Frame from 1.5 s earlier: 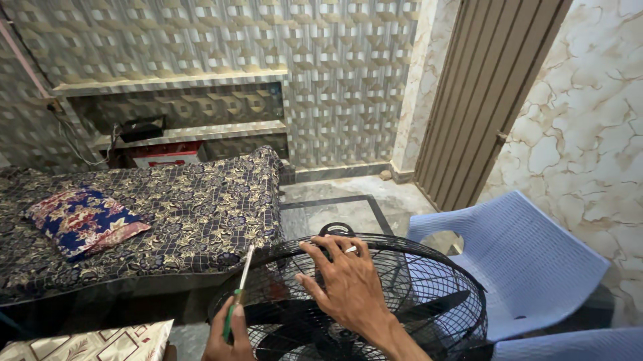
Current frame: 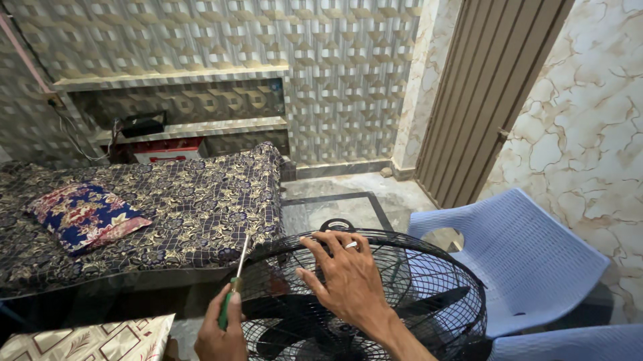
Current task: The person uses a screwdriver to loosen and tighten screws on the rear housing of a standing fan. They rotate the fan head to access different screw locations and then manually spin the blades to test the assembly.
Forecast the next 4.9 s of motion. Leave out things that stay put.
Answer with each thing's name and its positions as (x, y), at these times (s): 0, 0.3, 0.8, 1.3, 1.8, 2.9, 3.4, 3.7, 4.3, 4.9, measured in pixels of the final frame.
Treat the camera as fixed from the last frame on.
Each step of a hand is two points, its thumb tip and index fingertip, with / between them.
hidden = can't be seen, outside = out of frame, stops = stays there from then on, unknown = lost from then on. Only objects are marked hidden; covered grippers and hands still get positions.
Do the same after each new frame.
green-handled screwdriver: (234, 284) (231, 284) (226, 281) (241, 282) (274, 291) (370, 265) (372, 266) (371, 265) (378, 269) (372, 262)
left hand: (231, 299)/(226, 289) (231, 295)/(222, 286) (230, 296)/(226, 287) (242, 301)/(234, 290) (272, 308)/(261, 296) (372, 289)/(362, 263) (374, 287)/(364, 262) (374, 287)/(365, 264) (377, 288)/(367, 269) (374, 285)/(362, 263)
right hand: (299, 273)/(306, 240) (301, 273)/(307, 240) (301, 273)/(307, 240) (299, 273)/(307, 239) (348, 266)/(374, 214) (371, 276)/(399, 230) stops

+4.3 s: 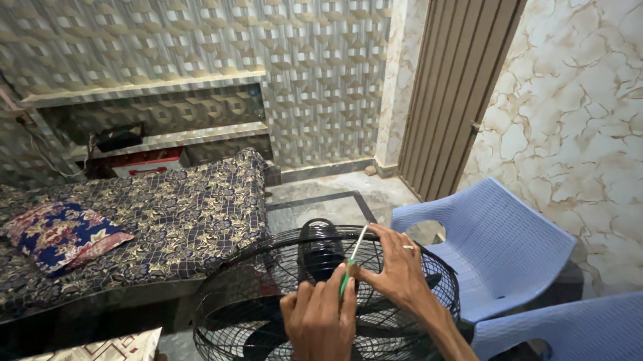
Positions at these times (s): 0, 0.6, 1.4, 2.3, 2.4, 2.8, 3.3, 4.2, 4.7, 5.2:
green-handled screwdriver: (351, 264) (345, 258) (348, 255) (344, 252) (338, 252) (266, 263) (237, 274) (229, 276) (237, 281) (271, 296)
left hand: (351, 282)/(340, 264) (348, 279)/(335, 259) (349, 276)/(340, 256) (346, 272)/(339, 252) (338, 267)/(328, 249) (255, 263)/(253, 258) (238, 266)/(232, 263) (246, 276)/(233, 258) (261, 282)/(244, 268) (294, 297)/(270, 287)
right hand: (351, 268)/(373, 226) (352, 269)/(371, 226) (353, 265)/(372, 224) (350, 268)/(371, 226) (349, 270)/(373, 226) (349, 271)/(374, 226) (349, 271)/(373, 227) (326, 251)/(341, 226) (342, 243)/(350, 231) (370, 217)/(369, 206)

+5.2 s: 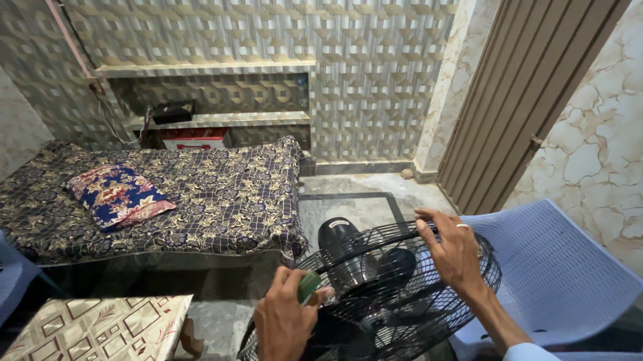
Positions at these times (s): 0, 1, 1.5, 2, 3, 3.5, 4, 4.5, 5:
green-handled screwdriver: (309, 287) (317, 311) (351, 324) (349, 294) (433, 319) (437, 294) (436, 279) (348, 290) (324, 255)
black standing fan: (374, 299) (382, 294) (386, 285) (390, 283) (395, 276) (392, 269) (381, 264) stops
left hand: (332, 292)/(309, 277) (340, 306)/(316, 286) (379, 326)/(347, 298) (366, 296)/(350, 282) (455, 322)/(405, 289) (452, 296)/(415, 275) (452, 281)/(416, 262) (359, 283)/(355, 292) (337, 250)/(331, 250)
right hand: (420, 223)/(419, 211) (405, 232)/(444, 213) (415, 224)/(442, 196) (393, 233)/(443, 208) (421, 227)/(426, 187) (413, 214)/(410, 175) (387, 217)/(404, 169) (389, 217)/(409, 172) (391, 215)/(409, 172)

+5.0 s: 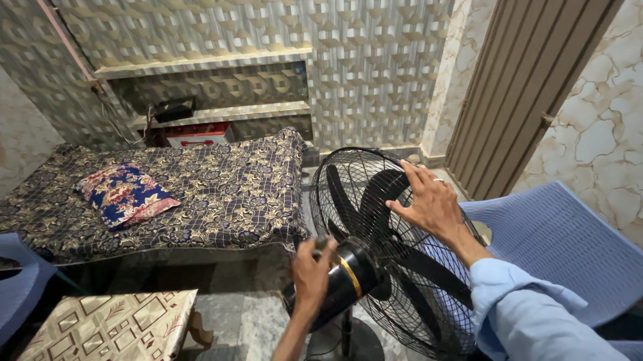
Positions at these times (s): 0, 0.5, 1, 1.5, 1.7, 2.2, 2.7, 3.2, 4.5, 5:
green-handled screwdriver: (320, 247) (333, 227) (340, 232) (342, 233) (341, 233) (340, 233) (341, 233) (346, 233) (338, 231) (339, 231)
left hand: (333, 242)/(328, 241) (343, 226)/(334, 224) (345, 233)/(338, 225) (349, 233)/(338, 226) (349, 233)/(339, 230) (350, 233)/(340, 231) (350, 235)/(340, 230) (353, 234)/(348, 225) (343, 229)/(339, 226) (342, 231)/(343, 222)
right hand: (387, 204)/(405, 159) (388, 204)/(406, 159) (388, 203)/(407, 159) (388, 203)/(406, 159) (388, 204)/(406, 159) (388, 203)/(406, 159) (388, 203)/(406, 159) (388, 205)/(403, 162) (345, 230)/(340, 218) (342, 231)/(343, 222)

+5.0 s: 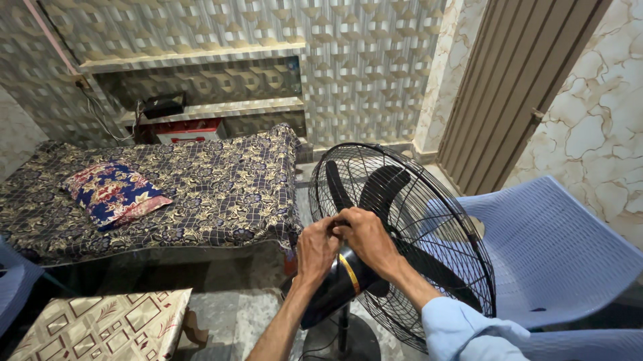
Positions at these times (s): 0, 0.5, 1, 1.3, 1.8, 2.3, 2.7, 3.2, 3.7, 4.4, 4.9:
left hand: (336, 229)/(337, 220) (334, 231)/(334, 229) (336, 234)/(338, 224) (335, 232)/(338, 227) (336, 235)/(337, 229) stops

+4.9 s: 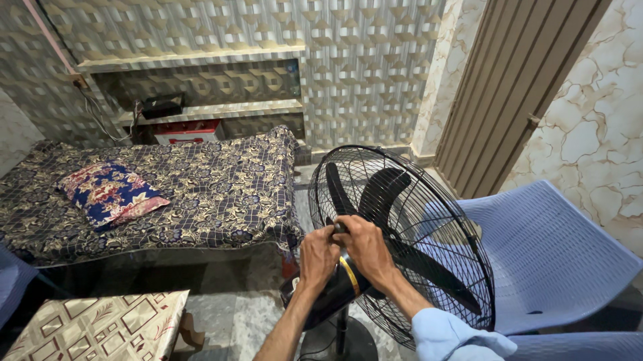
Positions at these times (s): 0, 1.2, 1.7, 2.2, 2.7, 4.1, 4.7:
green-handled screwdriver: (338, 231) (327, 217) (326, 224) (326, 225) (326, 224) (325, 228) (323, 228)
left hand: (331, 239)/(334, 236) (328, 216)/(326, 211) (324, 227)/(324, 219) (329, 225)/(327, 224) (324, 226)/(326, 219) (326, 226)/(326, 217) (324, 227)/(319, 215)
right hand: (338, 234)/(337, 219) (332, 216)/(331, 209) (327, 226)/(328, 210) stops

